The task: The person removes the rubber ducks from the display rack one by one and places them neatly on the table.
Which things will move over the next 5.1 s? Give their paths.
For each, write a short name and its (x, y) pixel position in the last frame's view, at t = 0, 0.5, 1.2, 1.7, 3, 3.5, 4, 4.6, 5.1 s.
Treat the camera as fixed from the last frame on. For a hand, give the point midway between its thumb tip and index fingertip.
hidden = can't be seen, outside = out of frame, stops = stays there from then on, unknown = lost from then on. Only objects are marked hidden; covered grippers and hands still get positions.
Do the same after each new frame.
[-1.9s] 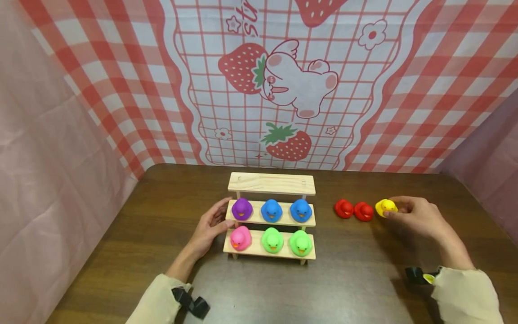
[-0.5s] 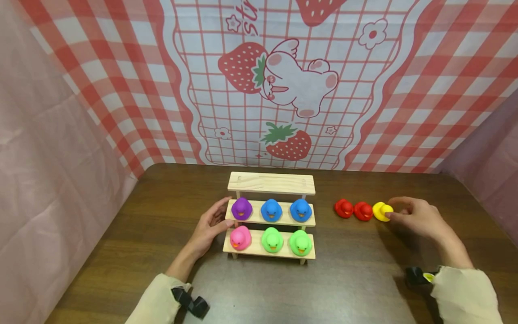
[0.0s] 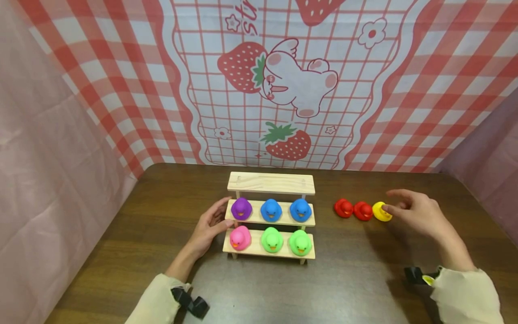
blue rubber duck: (300, 211) (300, 211) (300, 211) (300, 211) (300, 211) (300, 210) (300, 210) (305, 208) (311, 204)
right hand: (387, 200) (380, 196) (364, 198) (350, 199) (309, 206) (304, 208) (302, 212) (308, 210) (315, 206)

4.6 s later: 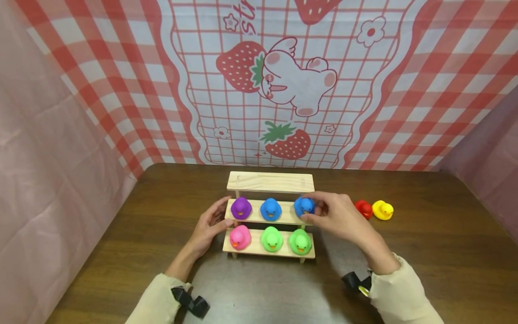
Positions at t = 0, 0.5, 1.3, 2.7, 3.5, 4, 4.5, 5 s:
blue rubber duck: (304, 207) (311, 203) (333, 201) (349, 217) (347, 223) stops
right hand: (307, 209) (315, 205) (335, 202) (351, 218) (350, 224) (350, 227) (352, 223) (351, 212)

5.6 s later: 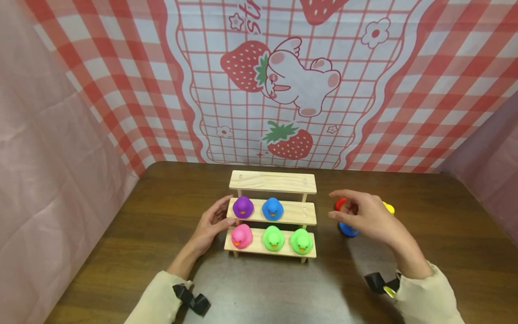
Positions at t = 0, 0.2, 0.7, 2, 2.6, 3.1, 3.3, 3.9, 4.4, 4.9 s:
blue rubber duck: (273, 210) (273, 210) (273, 210) (272, 209) (272, 209) (274, 209) (275, 208) (284, 204) (294, 205) (307, 204)
right hand: (332, 206) (327, 205) (310, 205) (277, 211) (275, 211) (277, 211) (278, 211) (286, 207) (297, 207) (310, 207)

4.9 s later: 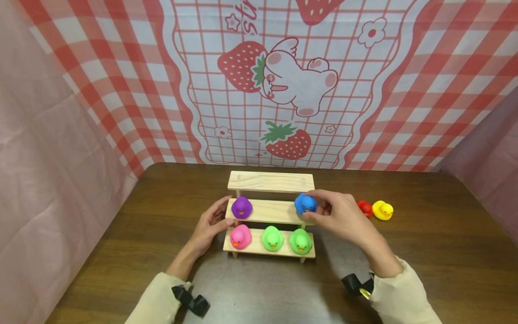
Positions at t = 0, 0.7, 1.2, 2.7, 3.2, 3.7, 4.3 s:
blue rubber duck: (305, 204) (324, 206) (340, 208) (371, 221) (370, 226) stops
right hand: (309, 207) (326, 207) (343, 208) (374, 223) (373, 225) (372, 229) (373, 230)

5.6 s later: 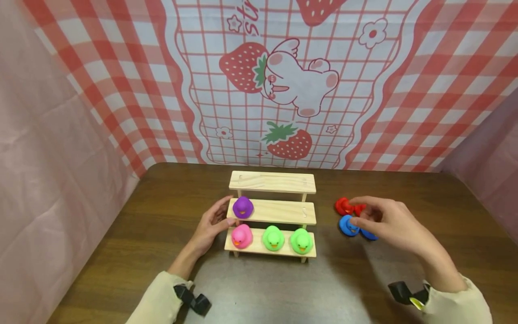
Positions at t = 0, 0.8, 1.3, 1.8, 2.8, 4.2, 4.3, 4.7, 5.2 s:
purple rubber duck: (243, 208) (243, 208) (243, 208) (243, 208) (243, 208) (246, 206) (248, 206) (256, 206) (269, 205)
right hand: (352, 212) (315, 207) (292, 206) (271, 205) (246, 209) (247, 209) (248, 209) (256, 209) (271, 207)

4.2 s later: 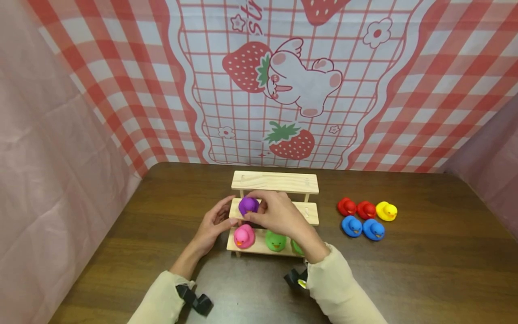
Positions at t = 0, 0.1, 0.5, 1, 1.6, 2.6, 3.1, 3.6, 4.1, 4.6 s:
purple rubber duck: (248, 206) (250, 206) (258, 206) (272, 205) (297, 205) (340, 208) (362, 212) (380, 215) (398, 222) (398, 227)
right hand: (249, 209) (250, 209) (259, 209) (274, 207) (299, 208) (343, 210) (364, 214) (382, 216) (399, 223) (403, 226)

